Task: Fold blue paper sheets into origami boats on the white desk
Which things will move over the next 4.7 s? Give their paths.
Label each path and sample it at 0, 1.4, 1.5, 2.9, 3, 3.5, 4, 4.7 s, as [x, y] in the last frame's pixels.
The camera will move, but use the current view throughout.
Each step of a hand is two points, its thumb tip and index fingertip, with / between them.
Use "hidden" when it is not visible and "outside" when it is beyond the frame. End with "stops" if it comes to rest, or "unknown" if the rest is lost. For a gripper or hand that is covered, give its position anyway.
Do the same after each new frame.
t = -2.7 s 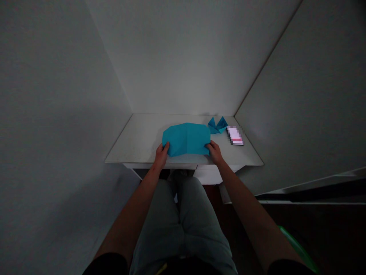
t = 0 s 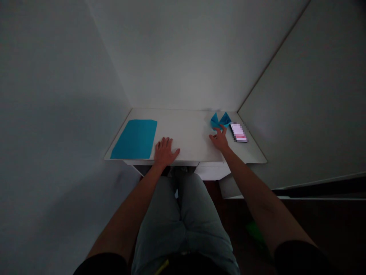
blue origami boat paper: [215, 121] [184, 145] [184, 145] [184, 144] [184, 144] [184, 144] [184, 146] [185, 147]
left hand: [178, 149]/[173, 139] [177, 143]/[178, 137] [178, 144]/[179, 139] [181, 141]/[181, 141] [181, 141]/[181, 141] [178, 141]/[178, 134] [178, 141]/[180, 141] [182, 144]/[182, 144]
right hand: [208, 136]/[212, 129] [187, 145]/[187, 142] [187, 146]/[186, 143] [190, 145]/[187, 144] [190, 145]/[188, 142] [189, 144]/[187, 145] [185, 146]/[185, 150] [184, 147]/[186, 149]

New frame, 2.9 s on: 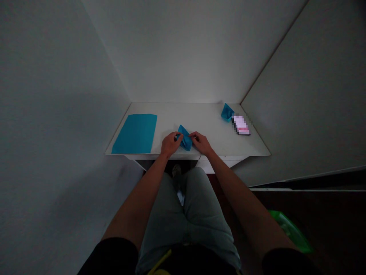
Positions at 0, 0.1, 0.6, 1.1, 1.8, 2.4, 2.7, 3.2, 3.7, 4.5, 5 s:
left hand: [182, 135]/[182, 135] [182, 135]/[182, 135] [179, 135]/[179, 128] [179, 136]/[181, 135] [183, 138]/[182, 138] [181, 138]/[181, 138] [180, 137]/[179, 140] [179, 134]/[179, 137] [176, 133]/[176, 136] [180, 137]/[178, 131] [179, 137]/[179, 130]

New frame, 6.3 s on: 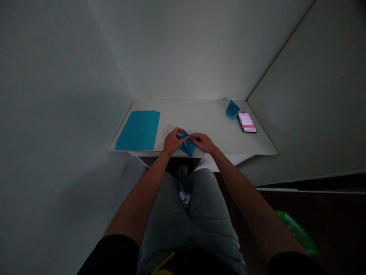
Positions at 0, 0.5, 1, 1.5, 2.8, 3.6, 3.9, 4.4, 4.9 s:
blue origami boat paper: [188, 143] [188, 144] [188, 143] [188, 142] [187, 132] [189, 138] [192, 141] [194, 140] [193, 138]
left hand: [188, 137]/[184, 133] [188, 137]/[184, 133] [185, 136]/[184, 136] [181, 134]/[182, 134] [179, 129]/[179, 131] [182, 135]/[186, 133] [185, 137]/[188, 136] [186, 137]/[186, 136] [182, 131]/[183, 132]
right hand: [190, 141]/[187, 137] [190, 141]/[187, 137] [190, 141]/[188, 137] [192, 139]/[195, 141] [194, 137]/[195, 131] [193, 138]/[191, 135] [190, 136]/[193, 136] [203, 126]/[205, 132] [211, 124]/[210, 131]

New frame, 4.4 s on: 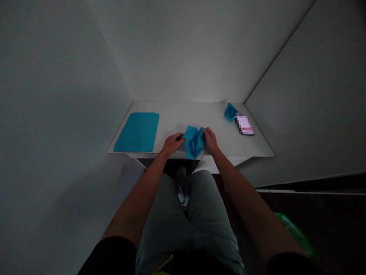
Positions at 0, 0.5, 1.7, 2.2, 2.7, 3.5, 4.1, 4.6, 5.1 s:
blue origami boat paper: [193, 142] [191, 140] [173, 137] [137, 126] [139, 131] stops
blue origami boat paper: [230, 112] [230, 112] [230, 112] [230, 112] [230, 112] [230, 112] [230, 109] [225, 115] [205, 130]
left hand: [185, 139]/[185, 138] [181, 133]/[182, 134] [152, 126]/[150, 129] [130, 139]/[125, 135] [139, 137]/[137, 131] [150, 138]/[144, 132] stops
right hand: [202, 128]/[204, 134] [209, 126]/[209, 133] [206, 125]/[207, 129] [205, 125]/[203, 130] [203, 126]/[202, 131] [201, 133]/[201, 132] [229, 119]/[226, 117] [227, 124]/[223, 122] [206, 124]/[212, 122]

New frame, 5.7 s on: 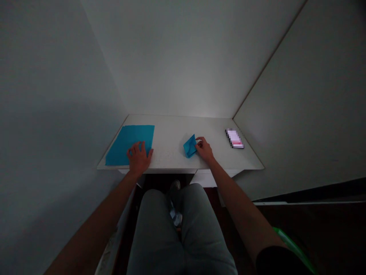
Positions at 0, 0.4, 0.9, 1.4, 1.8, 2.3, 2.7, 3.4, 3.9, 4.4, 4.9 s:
blue origami boat paper: [190, 146] [190, 149] [190, 151] [194, 158] [191, 153] [191, 148] [191, 148] [188, 141] [191, 139] [193, 143] [192, 147]
left hand: [152, 149]/[144, 142] [184, 151]/[182, 145] [183, 154]/[183, 146] [186, 154]/[185, 148] [183, 154]/[184, 149] [182, 145]/[181, 149] [188, 149]/[183, 151] [177, 142]/[177, 140] [175, 143]/[176, 139] [184, 153]/[183, 139] [187, 151]/[183, 140]
right hand: [196, 145]/[195, 140] [194, 148]/[191, 146] [187, 154]/[188, 149] [187, 152]/[189, 152] [189, 146]/[191, 149] [198, 140]/[200, 145] [197, 139]/[198, 144] [196, 139]/[195, 143] [203, 136]/[203, 143] [196, 139]/[201, 137] [193, 140]/[194, 142]

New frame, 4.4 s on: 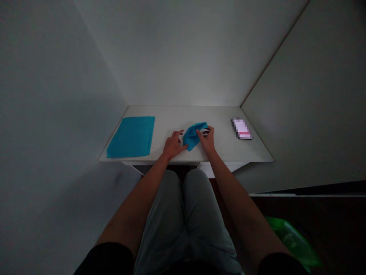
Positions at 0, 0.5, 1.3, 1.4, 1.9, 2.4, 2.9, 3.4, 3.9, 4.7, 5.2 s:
blue origami boat paper: [194, 135] [193, 139] [186, 142] [186, 142] [184, 142] [185, 137] [191, 134] [182, 137] [186, 129] [151, 121] [129, 134]
left hand: [186, 145]/[184, 131] [189, 143]/[185, 132] [183, 139]/[182, 133] [184, 138]/[182, 134] [172, 132]/[173, 135] [165, 129]/[166, 132] [187, 141]/[177, 129] [172, 134]/[174, 135] [171, 128]/[171, 136] [126, 127]/[129, 132] [119, 151]/[119, 146]
right hand: [198, 130]/[204, 128] [195, 132]/[196, 134] [188, 137]/[188, 138] [188, 137]/[188, 139] [188, 140]/[188, 139] [194, 133]/[194, 132] [196, 130]/[196, 129] [188, 141]/[189, 137] [200, 129]/[199, 136] [196, 130]/[197, 131] [196, 130]/[198, 132]

